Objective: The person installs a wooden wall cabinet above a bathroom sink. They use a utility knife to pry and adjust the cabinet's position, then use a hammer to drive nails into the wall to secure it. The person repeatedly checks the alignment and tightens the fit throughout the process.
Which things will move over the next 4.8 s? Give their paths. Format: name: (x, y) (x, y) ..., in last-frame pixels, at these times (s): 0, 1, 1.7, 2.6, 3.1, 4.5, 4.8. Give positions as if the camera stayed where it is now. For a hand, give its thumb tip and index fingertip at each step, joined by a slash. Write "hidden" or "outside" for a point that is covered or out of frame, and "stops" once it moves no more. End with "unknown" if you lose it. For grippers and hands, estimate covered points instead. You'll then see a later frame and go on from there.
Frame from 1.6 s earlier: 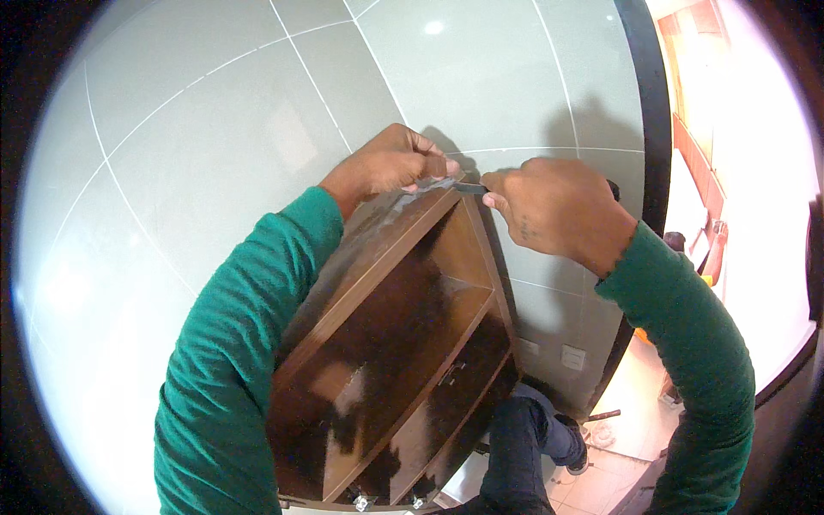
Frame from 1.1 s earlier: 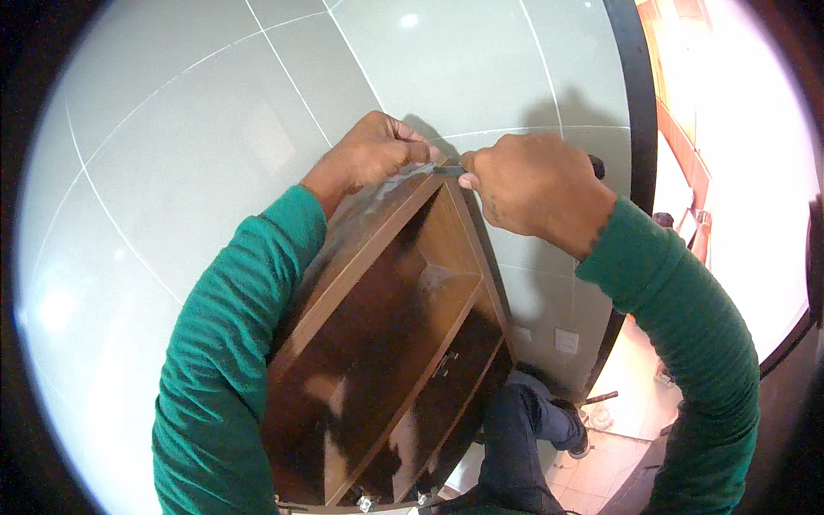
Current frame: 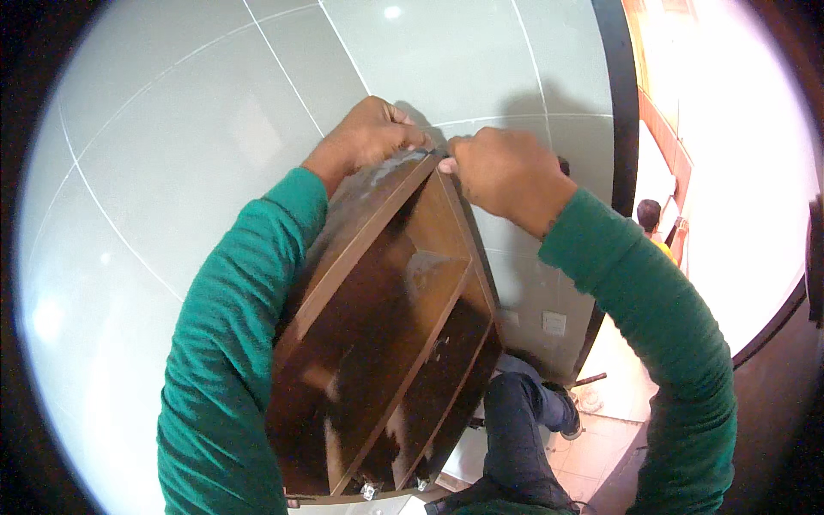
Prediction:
black and yellow utility knife: (496, 157) (648, 214) (615, 425) (596, 275) (509, 178) (491, 148) (493, 171)
left hand: (418, 140)/(416, 145) (651, 171)/(606, 176) (412, 152)/(409, 134) (503, 285)/(467, 262) (466, 204)/(440, 201) (469, 202)/(444, 212) (462, 206)/(438, 214)
right hand: (449, 170)/(470, 166) (634, 178)/(612, 181) (610, 425)/(611, 425) (587, 279)/(585, 248) (469, 183)/(468, 162) (463, 147)/(467, 137) (467, 174)/(477, 168)

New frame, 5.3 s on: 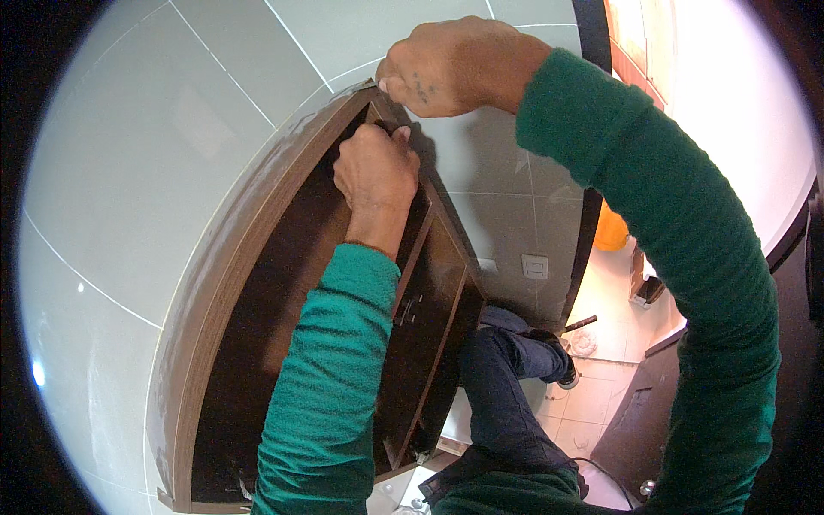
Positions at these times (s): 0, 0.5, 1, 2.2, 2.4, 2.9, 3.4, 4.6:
black and yellow utility knife: (425, 75) (414, 69) (458, 79) (428, 89) (427, 85) (410, 65) (671, 222) outside
left hand: (409, 133)/(382, 150) (406, 134)/(386, 149) (401, 134)/(377, 150) (400, 113)/(386, 150) (402, 113)/(386, 151) (399, 114)/(385, 154) (555, 254)/(524, 248) (164, 463)/(173, 450)
right hand: (393, 83)/(411, 76) (386, 74)/(400, 71) (442, 93)/(450, 74) (403, 96)/(395, 77) (399, 91)/(393, 76) (400, 81)/(404, 55) (645, 226)/(656, 216) outside

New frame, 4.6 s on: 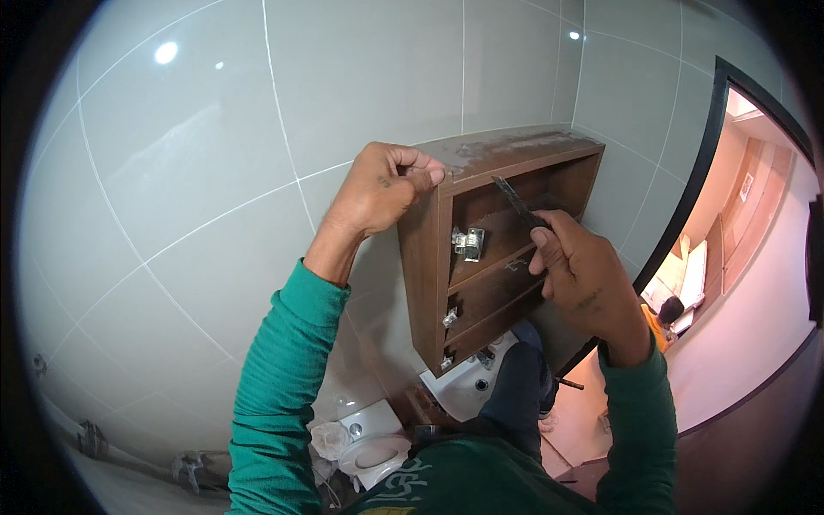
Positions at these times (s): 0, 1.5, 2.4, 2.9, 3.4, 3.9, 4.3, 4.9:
black and yellow utility knife: (541, 232) (528, 228) (626, 322) (538, 270) (514, 235) (521, 184) (522, 186) (524, 193)
left hand: (441, 172)/(438, 176) (451, 217)/(424, 203) (454, 188)/(413, 171) (430, 191)/(393, 170) (445, 215)/(409, 191) (440, 149)/(426, 157) (440, 170)/(435, 171) (433, 169)/(432, 172)
right hand: (535, 240)/(532, 227) (529, 228)/(528, 219) (636, 281)/(612, 282) (536, 237)/(518, 256) (506, 215)/(497, 220) (510, 192)/(502, 170) (511, 195)/(508, 178) (513, 201)/(507, 183)

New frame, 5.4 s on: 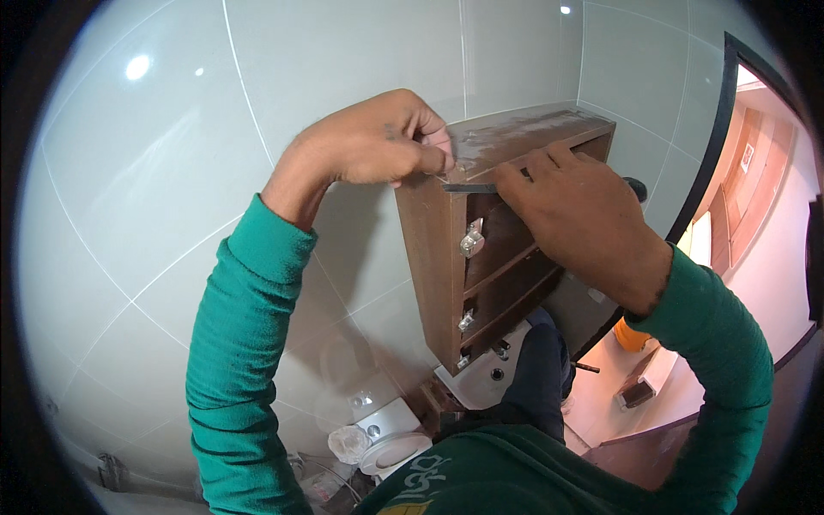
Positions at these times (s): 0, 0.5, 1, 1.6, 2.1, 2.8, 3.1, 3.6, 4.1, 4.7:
black and yellow utility knife: (543, 189) (550, 274) (502, 271) (497, 269) (519, 271) (528, 282) (537, 286) (528, 292) (512, 283) (516, 266)
left hand: (441, 165)/(438, 170) (453, 171)/(438, 171) (436, 169)/(436, 164) (443, 175)/(437, 164) (442, 199)/(454, 178) (403, 189)/(392, 190) (397, 195)/(391, 191) (444, 207)/(425, 184) (442, 199)/(448, 180) (433, 194)/(422, 181)
right hand: (529, 196)/(519, 175) (543, 225)/(515, 248) (491, 225)/(466, 245) (485, 222)/(466, 237) (521, 229)/(494, 234) (530, 243)/(504, 247) (539, 248)/(515, 248) (525, 257)/(503, 256) (507, 249)/(486, 248) (517, 239)/(492, 236)

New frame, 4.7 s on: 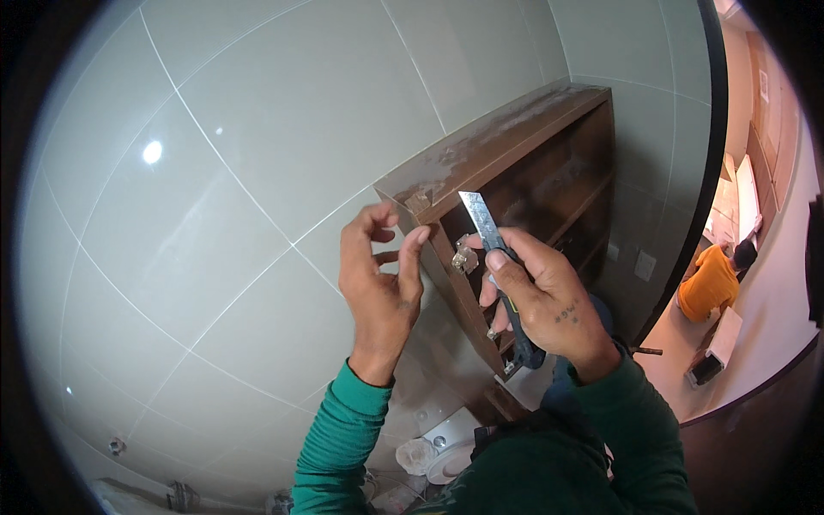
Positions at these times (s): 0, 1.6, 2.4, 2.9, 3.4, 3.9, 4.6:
black and yellow utility knife: (505, 278) (577, 210) (582, 141) (541, 191) (477, 245) (593, 156) (501, 214)
left hand: (411, 225)/(400, 215) (443, 236)/(451, 205) (450, 260)/(413, 225) (453, 258)/(422, 228) (454, 260)/(423, 227) (449, 204)/(442, 191) (439, 221)/(404, 193)
right hand: (497, 252)/(479, 252) (566, 200)/(566, 210) (574, 144)/(575, 132) (530, 189)/(539, 181) (465, 262)/(474, 240) (565, 138)/(582, 143) (461, 207)/(486, 226)

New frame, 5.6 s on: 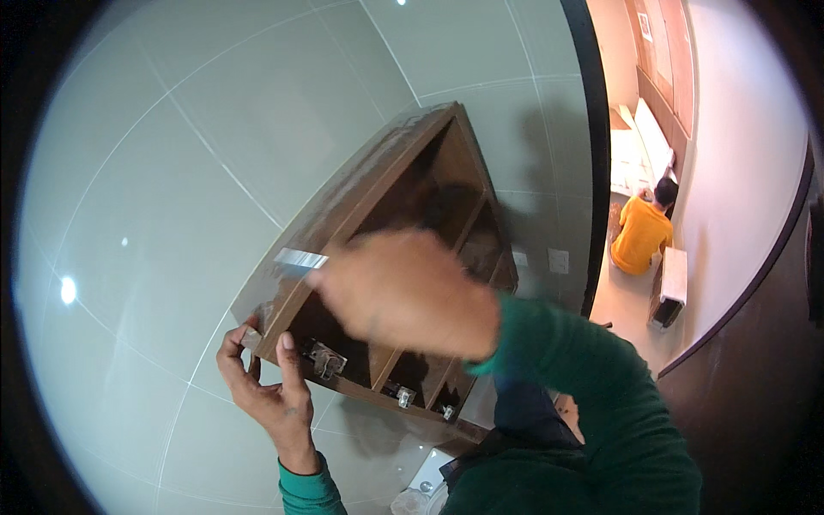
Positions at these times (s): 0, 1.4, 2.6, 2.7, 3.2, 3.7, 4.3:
black and yellow utility knife: (367, 277) (405, 203) (538, 151) (554, 169) (499, 217) (412, 387) (383, 367)
left hand: (281, 336)/(247, 326) (275, 347)/(238, 337) (284, 341)/(236, 323) (296, 334)/(260, 309) (255, 308)/(255, 320) (285, 367)/(263, 359) (294, 391)/(284, 376)
right hand: (332, 281)/(356, 279) (395, 211)/(398, 213) (518, 127)/(515, 125) (534, 140)/(536, 152) (469, 177)/(464, 172) (369, 337)/(357, 354) (342, 314)/(337, 333)

